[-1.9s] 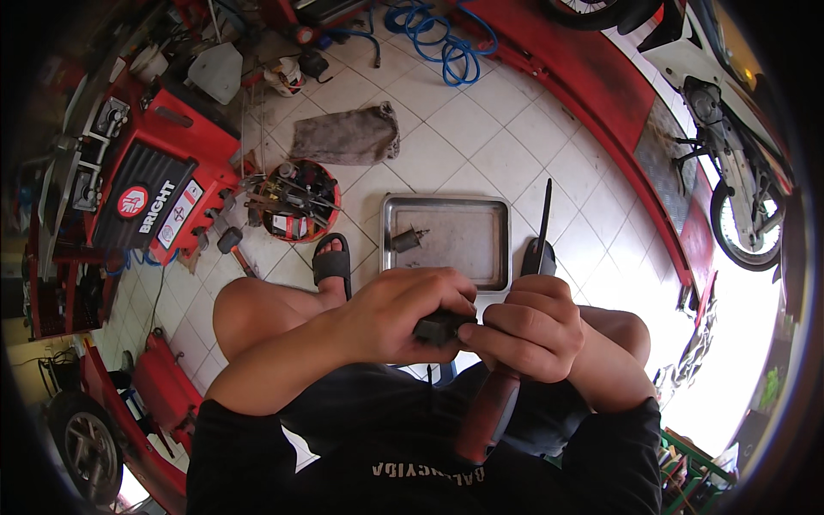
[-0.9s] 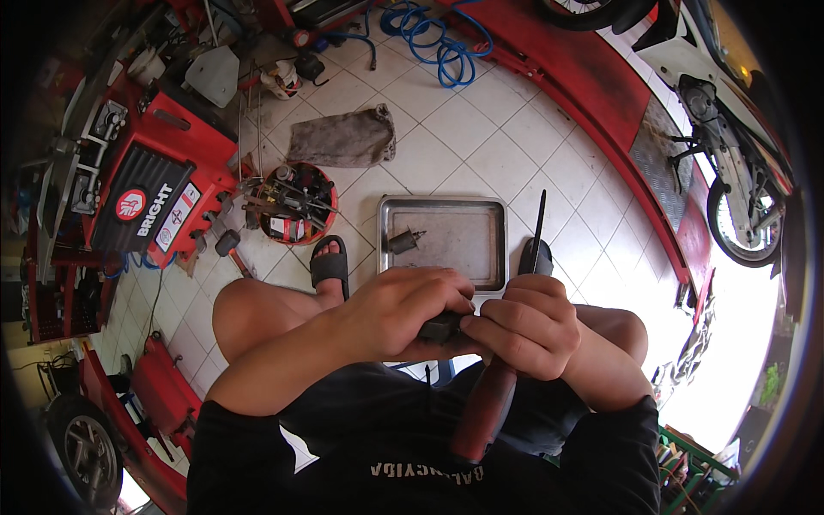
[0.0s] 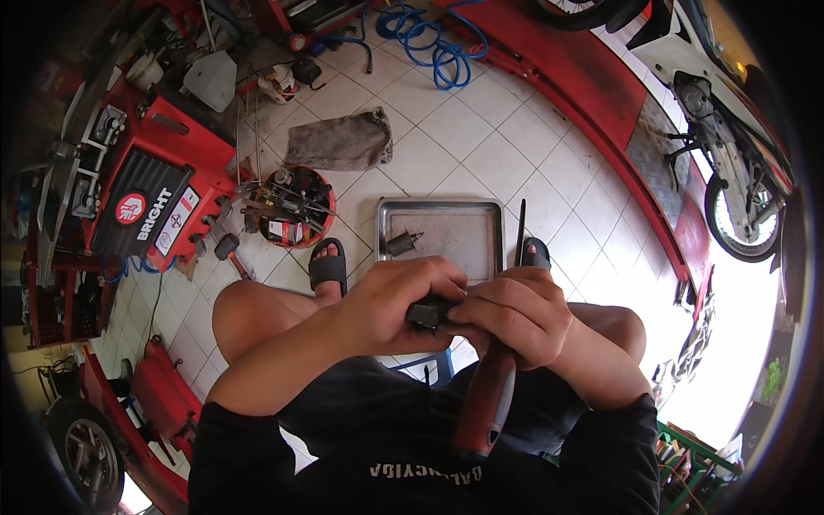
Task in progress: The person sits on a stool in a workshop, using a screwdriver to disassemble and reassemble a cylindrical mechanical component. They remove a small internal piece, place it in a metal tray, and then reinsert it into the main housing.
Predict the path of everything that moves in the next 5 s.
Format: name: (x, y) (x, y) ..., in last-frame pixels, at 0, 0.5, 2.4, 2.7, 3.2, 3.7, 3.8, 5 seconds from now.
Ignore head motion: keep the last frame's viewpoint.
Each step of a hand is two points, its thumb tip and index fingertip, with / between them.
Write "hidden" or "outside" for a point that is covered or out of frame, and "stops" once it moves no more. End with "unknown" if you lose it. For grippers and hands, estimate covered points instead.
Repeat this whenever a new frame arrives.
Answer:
red-handled screwdriver: (501, 353) (494, 364) (643, 233) (510, 331) (579, 261) (563, 253) (562, 254) (525, 315)
metal motor end cap: (431, 313) (440, 323) (426, 300) (430, 301) (412, 322) (408, 342) (409, 342) (417, 316)
left hand: (459, 340)/(456, 295) (466, 347)/(461, 307) (453, 332)/(451, 296) (453, 317)/(453, 285) (434, 349)/(449, 310) (427, 361)/(460, 323) (428, 362)/(461, 324) (429, 363)/(415, 287)
right hand: (463, 323)/(465, 302) (474, 325)/(476, 310) (580, 234)/(582, 206) (474, 316)/(462, 295) (532, 268)/(518, 246) (525, 269)/(503, 244) (523, 269)/(500, 245) (444, 349)/(451, 299)

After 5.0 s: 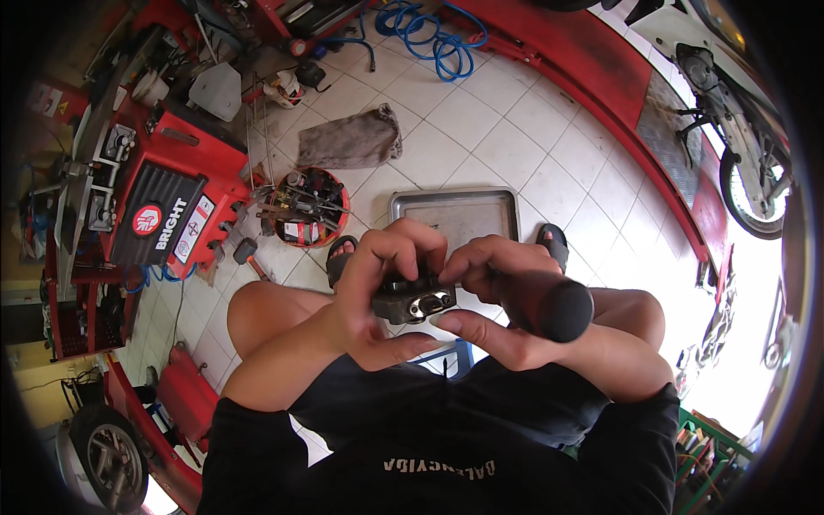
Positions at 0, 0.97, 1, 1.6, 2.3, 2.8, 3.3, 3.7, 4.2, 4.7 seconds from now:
red-handled screwdriver: (525, 296) (506, 341) (506, 338) (510, 339) (529, 212) (495, 219) (492, 229) (494, 230) (507, 215) (504, 222)
metal motor end cap: (415, 301) (415, 327) (415, 323) (406, 320) (416, 261) (388, 282) (398, 302) (398, 316) (402, 326) (422, 255)
left hand: (431, 349)/(411, 272) (438, 393)/(470, 278) (438, 392)/(469, 274) (434, 394)/(448, 278) (429, 276)/(456, 224) (410, 285)/(424, 249) (422, 313)/(436, 268) (420, 339)/(397, 315) (426, 339)/(406, 331) (446, 256)/(450, 229)
right hand: (444, 334)/(449, 283) (431, 355)/(423, 301) (430, 351)/(422, 297) (438, 341)/(437, 301) (487, 218)/(476, 221) (476, 236)/(463, 229) (473, 247)/(459, 235) (472, 247)/(462, 234) (486, 226)/(471, 215) (480, 246)/(442, 203)

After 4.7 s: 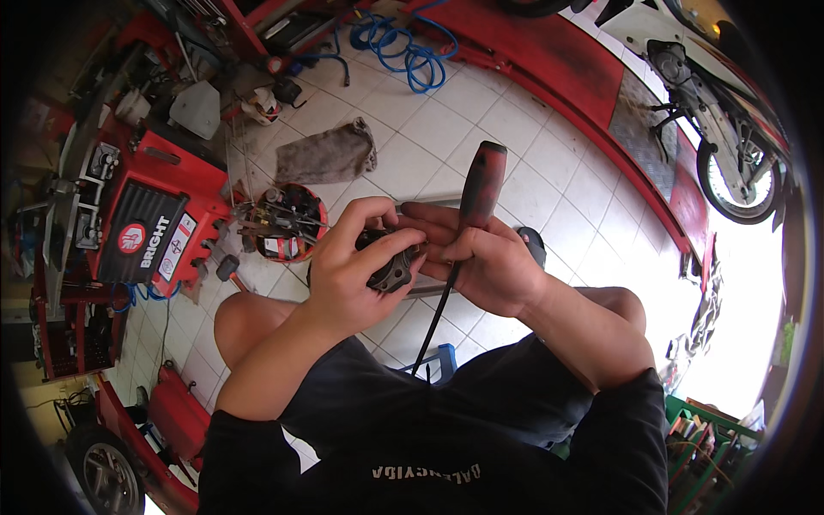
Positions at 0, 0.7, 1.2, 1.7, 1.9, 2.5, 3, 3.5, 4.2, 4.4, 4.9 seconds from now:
red-handled screwdriver: (469, 225) (469, 227) (471, 267) (484, 314) (475, 302) (472, 297) (473, 315) (472, 320) (477, 322) (483, 304) (504, 140)
metal motor end cap: (390, 261) (365, 234) (394, 265) (391, 293) (389, 292) (402, 293) (400, 299) (399, 305) (399, 304) (406, 298) (374, 249)
left hand: (414, 261)/(414, 235) (392, 227)/(400, 218) (412, 260)/(427, 237) (421, 292)/(434, 258) (427, 294)/(427, 260) (438, 305)/(430, 271) (441, 318)/(439, 279) (439, 326)/(438, 288) (443, 330)/(442, 289) (443, 321)/(444, 281) (412, 273)/(415, 234)
right hand: (445, 249)/(408, 211) (446, 244)/(422, 207) (440, 261)/(433, 239) (432, 303)/(425, 290) (429, 299)/(417, 285) (442, 300)/(432, 286) (440, 305)/(430, 283) (438, 316)/(432, 293) (433, 314)/(426, 289) (437, 300)/(444, 254) (497, 120)/(489, 141)

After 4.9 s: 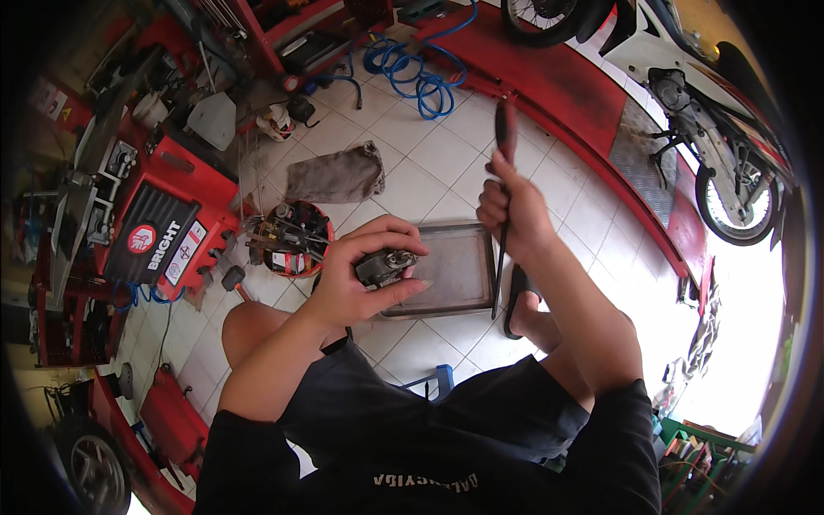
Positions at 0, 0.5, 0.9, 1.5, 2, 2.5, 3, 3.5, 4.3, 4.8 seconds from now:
red-handled screwdriver: (506, 170) (573, 108) (591, 162) (589, 172) (570, 161) (501, 146) (541, 154) (580, 179) (570, 163) (585, 176)
metal motor end cap: (384, 267) (382, 274) (383, 290) (392, 292) (400, 274) (356, 258) (389, 274) (406, 291) stops
left hand: (417, 289)/(422, 254) (408, 285)/(415, 262) (407, 298)/(420, 267) (419, 300)/(436, 262) (418, 284)/(427, 256) (374, 262)/(367, 228) (414, 280)/(418, 262) (433, 296)/(442, 274) stops
right hand: (500, 151)/(492, 171) (571, 134)/(550, 109) (555, 194)/(544, 166) (549, 206)/(539, 185) (506, 199)/(510, 169) (452, 213)/(472, 190) (487, 212)/(482, 169) (484, 229)/(487, 202) (487, 240)/(488, 233) (479, 249)/(481, 229)

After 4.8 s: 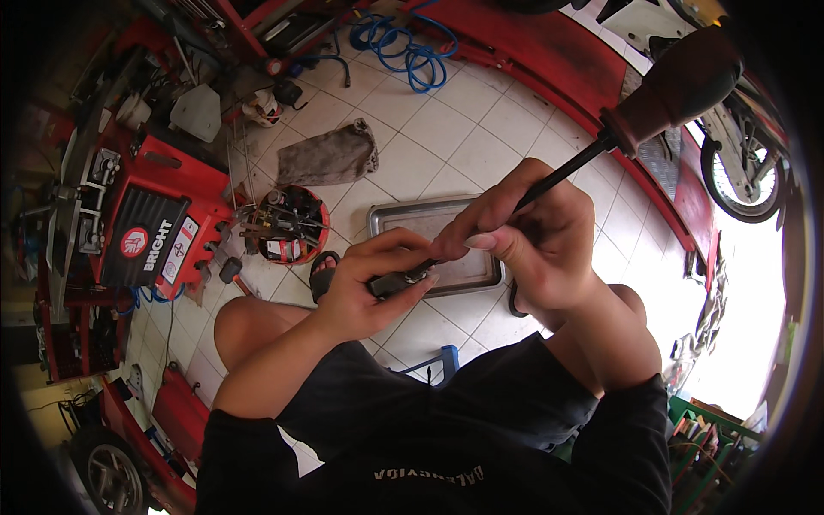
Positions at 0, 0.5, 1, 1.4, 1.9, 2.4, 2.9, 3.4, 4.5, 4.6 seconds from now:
red-handled screwdriver: (597, 147) (616, 187) (585, 140) (613, 166) (601, 147) (590, 150) (590, 145) (591, 85) (435, 225) (441, 218)
metal motor end cap: (399, 279) (403, 297) (408, 315) (403, 309) (399, 296) (401, 294) (402, 293) (341, 198) (407, 242) (413, 238)
left hand: (428, 290)/(437, 266) (429, 313)/(443, 287) (436, 327)/(444, 307) (433, 320)/(446, 294) (432, 306)/(440, 279) (431, 301)/(441, 273) (430, 297)/(436, 281) (288, 165)/(379, 149) (375, 195)/(415, 187) (367, 194)/(413, 189)
right hand: (473, 235)/(475, 212) (500, 265)/(491, 278) (489, 262)/(487, 257) (493, 281)/(487, 261) (484, 250)/(482, 233) (484, 237)/(484, 223) (484, 231)/(485, 222) (567, 95)/(541, 74) (420, 271)/(407, 194) (427, 269)/(412, 196)

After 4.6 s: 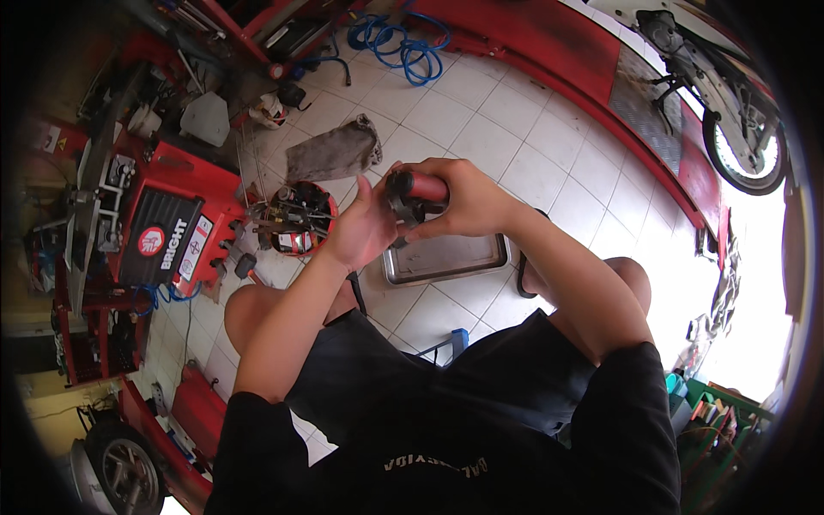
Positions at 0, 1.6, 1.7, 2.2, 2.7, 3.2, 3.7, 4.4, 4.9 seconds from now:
red-handled screwdriver: (427, 189) (496, 139) (494, 157) (438, 213) (442, 234) (454, 240) (456, 234) (469, 188) (457, 204)
metal motor end cap: (403, 210) (445, 137) (437, 165) (391, 208) (400, 216) (408, 220) (412, 217) (424, 210) (414, 210)
dark cylindrical motor body: hidden (393, 188) (380, 211) (360, 228) (374, 226) (377, 230) (382, 226) (371, 238) (358, 236)
left hand: (358, 173)/(405, 168) (414, 213)/(409, 193) (397, 234)/(390, 203) (370, 240)/(363, 206) (377, 245)/(372, 210) (390, 241)/(384, 220) (382, 236)/(382, 210) (403, 262)/(374, 213) (391, 262)/(370, 221)
right hand: (417, 238)/(401, 172) (453, 182)/(443, 110) (451, 220)/(428, 123) (412, 257)/(376, 169) (432, 243)/(381, 184) (444, 247)/(388, 184) (450, 237)/(395, 180) (446, 258)/(415, 172) (434, 255)/(405, 178)

